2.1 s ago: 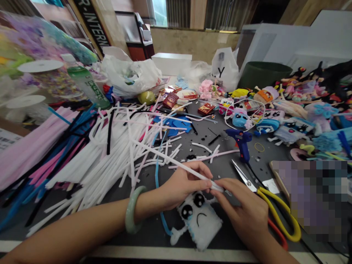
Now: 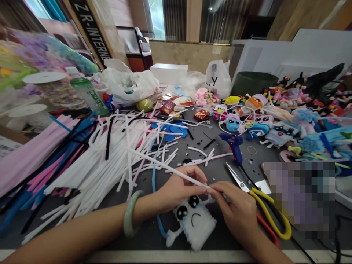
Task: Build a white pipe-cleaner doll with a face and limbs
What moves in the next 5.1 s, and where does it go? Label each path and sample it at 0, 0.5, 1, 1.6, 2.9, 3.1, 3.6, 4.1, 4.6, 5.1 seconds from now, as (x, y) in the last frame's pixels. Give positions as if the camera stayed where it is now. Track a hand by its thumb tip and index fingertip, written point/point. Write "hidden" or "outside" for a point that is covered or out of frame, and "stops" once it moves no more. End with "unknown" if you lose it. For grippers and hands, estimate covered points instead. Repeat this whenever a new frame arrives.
long white pipe cleaner: (169, 168) (171, 166) (174, 165) (169, 159) (163, 167) (166, 166) (168, 165) (168, 171) (171, 164) (176, 161)

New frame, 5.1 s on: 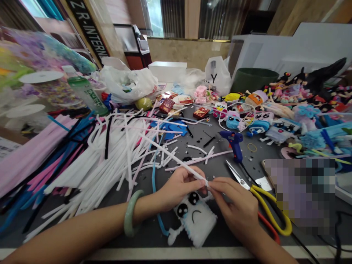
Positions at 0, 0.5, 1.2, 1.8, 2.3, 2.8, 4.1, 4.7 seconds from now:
long white pipe cleaner: (175, 159) (174, 159) (172, 161) (171, 158) (179, 148) (182, 144) (176, 159) (176, 159)

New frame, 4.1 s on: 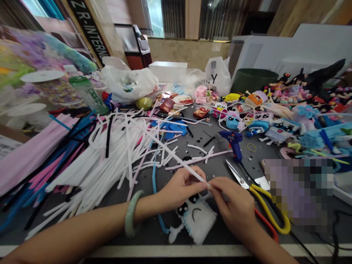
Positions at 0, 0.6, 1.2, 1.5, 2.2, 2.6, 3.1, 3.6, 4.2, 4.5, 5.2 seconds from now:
long white pipe cleaner: (176, 158) (176, 158) (168, 158) (166, 160) (171, 157) (164, 160) (168, 246) (135, 225) (153, 184) (152, 155) (117, 162)
left hand: (211, 185)/(204, 183) (209, 182)/(203, 181) (210, 185)/(204, 183) (209, 184)/(204, 184) (211, 186)/(205, 185) (211, 190)/(208, 192) (209, 209)/(218, 213) (211, 205)/(218, 209) (218, 198)/(215, 189) (212, 192)/(207, 189) (206, 194)/(207, 197)
right hand: (212, 186)/(207, 188) (212, 187)/(209, 184) (212, 186)/(210, 189) (212, 186)/(211, 191) (212, 188)/(209, 190) (213, 190)/(209, 197) (215, 204)/(216, 218) (220, 206)/(217, 220) (219, 198)/(212, 201) (208, 198)/(205, 208) (205, 206)/(201, 210)

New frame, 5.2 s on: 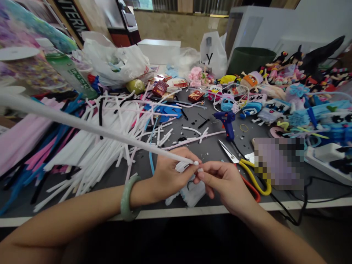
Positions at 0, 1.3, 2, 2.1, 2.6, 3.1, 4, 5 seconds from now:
long white pipe cleaner: (110, 134) (117, 153) (130, 102) (170, 92) (215, 100) (201, 114) (202, 103) (213, 103)
scissors with yellow and red handles: (246, 168) (246, 168) (246, 168) (246, 168) (239, 165) (239, 166) (243, 162) (239, 168)
left hand: (198, 163)/(199, 166) (201, 165)/(200, 157) (205, 165)/(204, 164) (205, 166)/(206, 162) (206, 165)/(201, 164) (204, 160)/(204, 160) (200, 150)/(197, 158) (199, 151)/(198, 159)
right hand: (197, 172)/(194, 176) (198, 164)/(200, 179) (199, 164)/(200, 175) (198, 165)/(201, 178) (239, 180)/(248, 180) (244, 179)/(251, 180) (238, 182)/(243, 159) (238, 185)/(233, 166)

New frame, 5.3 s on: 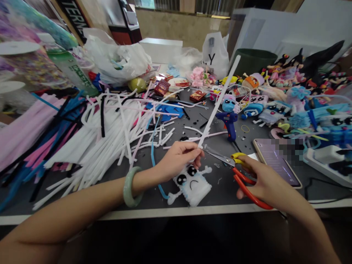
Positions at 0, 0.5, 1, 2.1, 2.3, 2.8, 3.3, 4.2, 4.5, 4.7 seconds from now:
long white pipe cleaner: (219, 102) (222, 108) (210, 118) (200, 109) (204, 120) (218, 123) (238, 139) (245, 160) (239, 155) (237, 155)
scissors with yellow and red handles: (237, 168) (234, 169) (233, 172) (243, 166) (244, 159) (235, 160) (232, 157) stops
short folded white pipe-cleaner piece: hidden hidden (198, 151) (194, 147) (195, 148) (199, 154) (201, 156) (205, 160) (207, 165) (208, 167)
left hand: (203, 151)/(203, 158) (203, 152)/(202, 160) (202, 156)/(202, 141) (200, 152)/(201, 137) (200, 153)/(201, 141) (207, 161)/(207, 151) (216, 189)/(220, 178) (211, 164)/(208, 158) (213, 173)/(210, 160) (214, 177)/(212, 163)
right hand: (236, 187)/(232, 163) (235, 182)/(228, 173) (230, 182)/(228, 179) (241, 175)/(244, 165) (241, 166)/(250, 162) (237, 168)/(245, 163) (224, 155)/(219, 146) (232, 162)/(230, 167) (229, 156)/(225, 159) (227, 155)/(224, 157)

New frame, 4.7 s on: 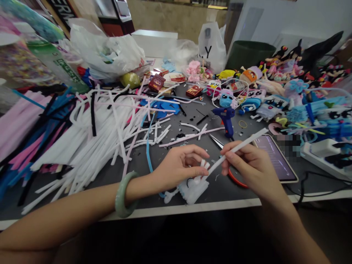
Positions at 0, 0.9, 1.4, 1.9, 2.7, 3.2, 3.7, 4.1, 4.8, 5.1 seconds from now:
long white pipe cleaner: (234, 151) (221, 150) (218, 153) (207, 152) (202, 154) (206, 158) stops
short folded white pipe-cleaner piece: (205, 164) (201, 169) (199, 165) (196, 158) (193, 155) (193, 150) (193, 155) (192, 155) stops
left hand: (211, 175)/(208, 160) (211, 184)/(210, 168) (210, 180)/(209, 167) (208, 171)/(207, 161) (206, 165)/(202, 157) (204, 162)/(205, 146) (205, 166)/(206, 158) (205, 164)/(205, 158) (205, 165)/(206, 157) (204, 160)/(205, 152)
right hand: (224, 152)/(221, 154) (220, 153)/(233, 120) (226, 148)/(218, 146) (209, 161)/(213, 164) (200, 172)/(202, 162) (206, 168)/(205, 172) (203, 166)/(204, 175) (205, 164)/(204, 159) (210, 162)/(205, 159) (213, 159)/(210, 157)

